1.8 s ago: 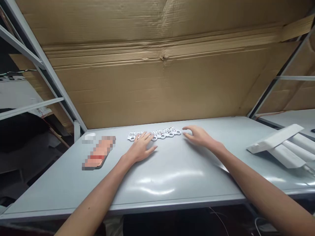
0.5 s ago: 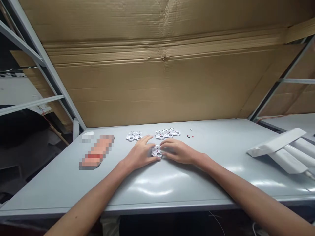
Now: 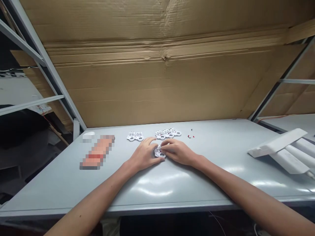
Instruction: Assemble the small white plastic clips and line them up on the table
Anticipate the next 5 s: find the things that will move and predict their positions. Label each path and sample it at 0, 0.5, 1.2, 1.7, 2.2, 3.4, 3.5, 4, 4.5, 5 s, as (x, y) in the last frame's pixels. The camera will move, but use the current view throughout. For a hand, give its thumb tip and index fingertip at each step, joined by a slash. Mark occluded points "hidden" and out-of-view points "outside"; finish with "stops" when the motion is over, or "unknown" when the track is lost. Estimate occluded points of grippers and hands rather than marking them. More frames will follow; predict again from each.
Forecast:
white plastic clip: (159, 152) (157, 152) (155, 149) (154, 147) (153, 143) (148, 135) stops
white plastic clip: (160, 135) (160, 135) (160, 135) (160, 135) (160, 135) (161, 147) stops
left hand: (164, 159)/(159, 151) (160, 158)/(157, 148) (158, 155)/(157, 146) (156, 152)/(155, 143) (156, 158)/(158, 152) (158, 153)/(159, 146) (158, 154)/(159, 145) (158, 155)/(159, 146) (158, 154)/(159, 145) (158, 153)/(154, 142)
right hand: (164, 151)/(160, 153) (172, 132)/(169, 133) (179, 128)/(175, 129) (190, 131)/(183, 126) (177, 138)/(171, 138) (172, 144)/(166, 143) (170, 145)/(165, 145) (165, 149)/(160, 151) (165, 148)/(160, 150) (166, 144)/(164, 148)

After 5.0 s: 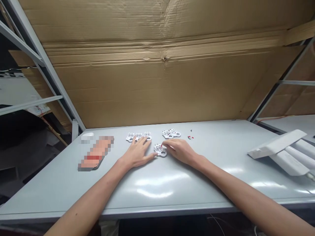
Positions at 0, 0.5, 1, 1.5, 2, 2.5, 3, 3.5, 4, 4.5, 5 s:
white plastic clip: (160, 150) (161, 151) (162, 151) (161, 150) (161, 151) (161, 151) (162, 151) (157, 138) stops
white plastic clip: (166, 134) (166, 134) (166, 134) (166, 134) (166, 134) (166, 134) (166, 134) (166, 134) (167, 134) (169, 139) (167, 146)
tiny red insert: (162, 146) (172, 132) (178, 127) hidden hidden hidden hidden hidden hidden hidden hidden
left hand: (157, 154)/(153, 143) (162, 160)/(163, 151) (159, 160)/(162, 155) (158, 157)/(162, 152) (160, 154)/(162, 149) (164, 156)/(160, 152) (161, 155)/(162, 149) (157, 140)/(157, 139) (156, 153)/(161, 150) (158, 155)/(161, 155) (154, 150)/(157, 147)
right hand: (166, 145)/(163, 149) (173, 134)/(171, 133) (186, 124)/(177, 127) (190, 126)/(186, 128) (179, 136)/(176, 136) (170, 149)/(166, 149) (171, 149)/(166, 148) (171, 149)/(166, 147) (174, 143)/(169, 141) (171, 143)/(168, 142) (168, 151)/(164, 144)

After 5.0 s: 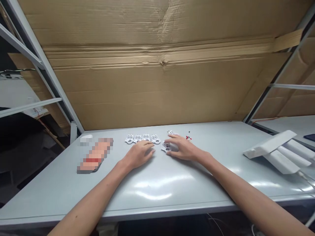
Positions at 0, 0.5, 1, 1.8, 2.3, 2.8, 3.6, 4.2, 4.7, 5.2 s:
white plastic clip: (166, 147) (160, 153) (161, 154) (161, 154) (160, 153) (161, 153) (161, 153) (167, 146) (165, 141) (161, 137)
left hand: (154, 151)/(156, 149) (158, 158)/(159, 149) (159, 158)/(161, 152) (158, 158)/(158, 151) (158, 158)/(159, 150) (159, 157)/(159, 151) (159, 157)/(160, 149) (158, 150)/(156, 141) stops
right hand: (167, 153)/(163, 145) (165, 151)/(161, 152) (164, 151)/(160, 155) (172, 136)/(169, 134) (173, 133)/(170, 132) (175, 131)/(173, 130) (181, 137)/(177, 136) (166, 149)/(161, 148) (166, 147)/(164, 150) (161, 150)/(158, 142)

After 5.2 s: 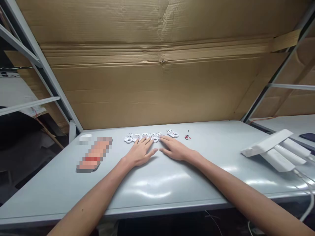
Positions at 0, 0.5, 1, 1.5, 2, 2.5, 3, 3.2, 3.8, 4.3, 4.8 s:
white plastic clip: (172, 133) (171, 133) (172, 136) (172, 135) (159, 152) stops
tiny red insert: hidden hidden hidden hidden hidden hidden (166, 135) (172, 132) (171, 135) (181, 127) (187, 136)
left hand: (157, 150)/(155, 141) (156, 150)/(155, 144) (156, 151)/(156, 144) (156, 151)/(155, 143) (159, 157)/(159, 147) (160, 158)/(160, 149) (159, 156)/(159, 148) stops
right hand: (160, 149)/(157, 141) (170, 142)/(168, 136) (171, 140)/(169, 132) (170, 140)/(169, 133) (165, 150)/(160, 149) (162, 151)/(159, 154) (168, 133)/(166, 135) (172, 132)/(172, 130) (173, 135)/(169, 131) (183, 126)/(179, 126) (187, 130)/(187, 135)

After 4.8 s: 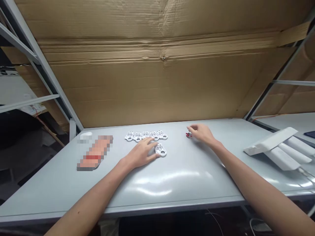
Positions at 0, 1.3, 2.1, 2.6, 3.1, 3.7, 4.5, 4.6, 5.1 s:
white plastic clip: (129, 136) (129, 136) (129, 136) (130, 136) (134, 137) stops
white plastic clip: (137, 136) (137, 136) (138, 136) (138, 136) (143, 137) stops
white plastic clip: (146, 135) (146, 135) (146, 135) (146, 135) (152, 137) stops
white plastic clip: (154, 135) (154, 135) (154, 135) (154, 135) (160, 137) (159, 135) stops
white plastic clip: (162, 134) (162, 134) (162, 134) (162, 135) (167, 135) (167, 132) stops
white plastic clip: (160, 150) (176, 141) (168, 133) (168, 132) (173, 133) (175, 132) stops
left hand: (159, 155)/(159, 145) (147, 139)/(146, 137) (147, 145)/(141, 136) (147, 146)/(140, 136) (151, 146)/(147, 139) (153, 147)/(147, 137) (156, 147)/(153, 137) (156, 147)/(152, 138) (159, 157)/(157, 150)
right hand: (188, 128)/(188, 133) (178, 145)/(175, 141) (168, 140)/(163, 134) (167, 142)/(164, 134) (168, 141)/(165, 136) (162, 147)/(160, 136) (164, 148)/(160, 137) (163, 148)/(160, 137) (165, 157)/(160, 148)

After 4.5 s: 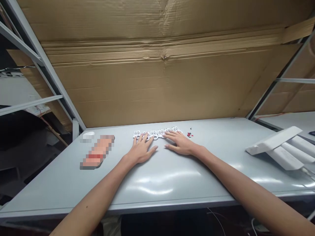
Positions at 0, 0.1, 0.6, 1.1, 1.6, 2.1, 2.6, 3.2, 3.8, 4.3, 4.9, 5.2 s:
white plastic clip: (137, 134) (137, 134) (137, 135) (137, 135) (137, 135) (137, 135) (138, 135) (135, 136) (157, 148) (158, 147) stops
tiny red insert: hidden hidden hidden hidden hidden hidden hidden hidden hidden (183, 127) (166, 137) (164, 143)
left hand: (158, 147)/(154, 137) (157, 146)/(154, 137) (160, 156)/(158, 149) (159, 153)/(158, 147) (159, 152)/(158, 148) (158, 151)/(158, 147) (145, 140)/(142, 131) (138, 136)/(137, 130) (161, 155)/(160, 140) (161, 153)/(158, 145) (163, 156)/(162, 144) (162, 155)/(161, 144)
right hand: (165, 147)/(161, 137) (165, 147)/(161, 137) (166, 156)/(161, 147) (166, 155)/(162, 146) (166, 155)/(162, 145) (166, 155)/(162, 146) (166, 154)/(162, 146) (175, 138)/(172, 137) (189, 135)/(191, 138) (184, 129)/(181, 130) (166, 138)/(162, 137) (165, 143)/(163, 146)

